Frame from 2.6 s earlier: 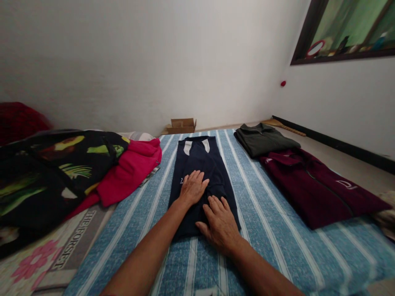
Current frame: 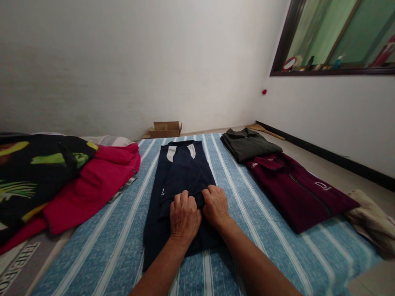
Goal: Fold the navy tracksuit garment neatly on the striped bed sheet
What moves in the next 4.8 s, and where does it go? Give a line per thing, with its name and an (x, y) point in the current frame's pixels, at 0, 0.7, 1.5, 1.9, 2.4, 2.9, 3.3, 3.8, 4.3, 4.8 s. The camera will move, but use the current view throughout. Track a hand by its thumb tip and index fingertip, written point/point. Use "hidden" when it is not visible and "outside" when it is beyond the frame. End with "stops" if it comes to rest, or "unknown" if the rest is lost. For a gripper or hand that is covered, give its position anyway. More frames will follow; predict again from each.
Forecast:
right hand: (208, 197)/(203, 198) (210, 198)/(205, 198) (210, 199)/(205, 199) (211, 200)/(204, 199) (205, 200)/(201, 200) (208, 199)/(203, 199) (208, 200)/(201, 198) (201, 210)/(198, 213) (201, 215)/(200, 213) (197, 216)/(199, 213)

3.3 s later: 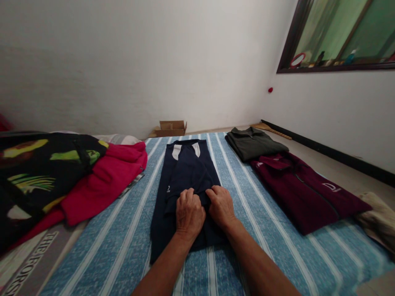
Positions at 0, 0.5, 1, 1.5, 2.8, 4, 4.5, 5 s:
left hand: (197, 206)/(199, 201) (197, 204)/(198, 201) (197, 206)/(199, 202) (197, 207)/(200, 204) (194, 217)/(202, 197) (196, 217)/(203, 200) (196, 218)/(203, 203) (181, 251)/(192, 220)
right hand: (213, 197)/(206, 195) (206, 207)/(202, 210) (205, 212)/(205, 210) (202, 213)/(203, 210) (203, 214)/(202, 211) (208, 204)/(212, 213) (204, 207)/(200, 203) (212, 255)/(195, 224)

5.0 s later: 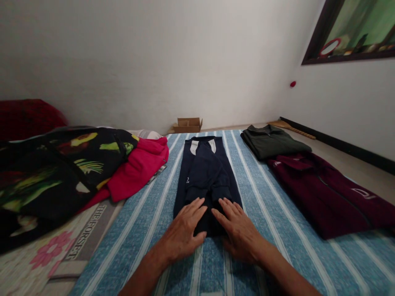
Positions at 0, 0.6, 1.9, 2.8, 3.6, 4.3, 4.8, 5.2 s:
navy tracksuit top with white patches: (206, 178) (209, 178) (211, 172) (210, 175) (212, 171) (212, 170) stops
left hand: (199, 232)/(208, 208) (193, 239)/(204, 218) (198, 219)/(206, 207) (195, 224)/(203, 208) (200, 210)/(201, 213) (199, 203)/(199, 205) (200, 200)/(199, 203) unknown
right hand: (225, 240)/(211, 211) (220, 223)/(210, 211) (214, 219)/(213, 215) (222, 222)/(215, 206) (210, 212)/(207, 202) (218, 199)/(217, 196) (211, 200)/(208, 193) (204, 209)/(204, 198)

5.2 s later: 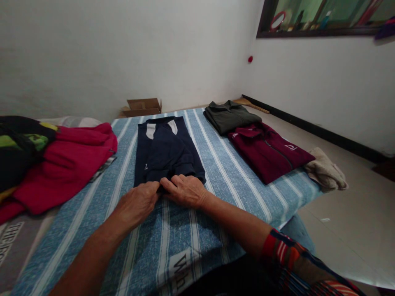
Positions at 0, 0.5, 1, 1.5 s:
right hand: (164, 194)/(163, 184) (168, 196)/(166, 193) stops

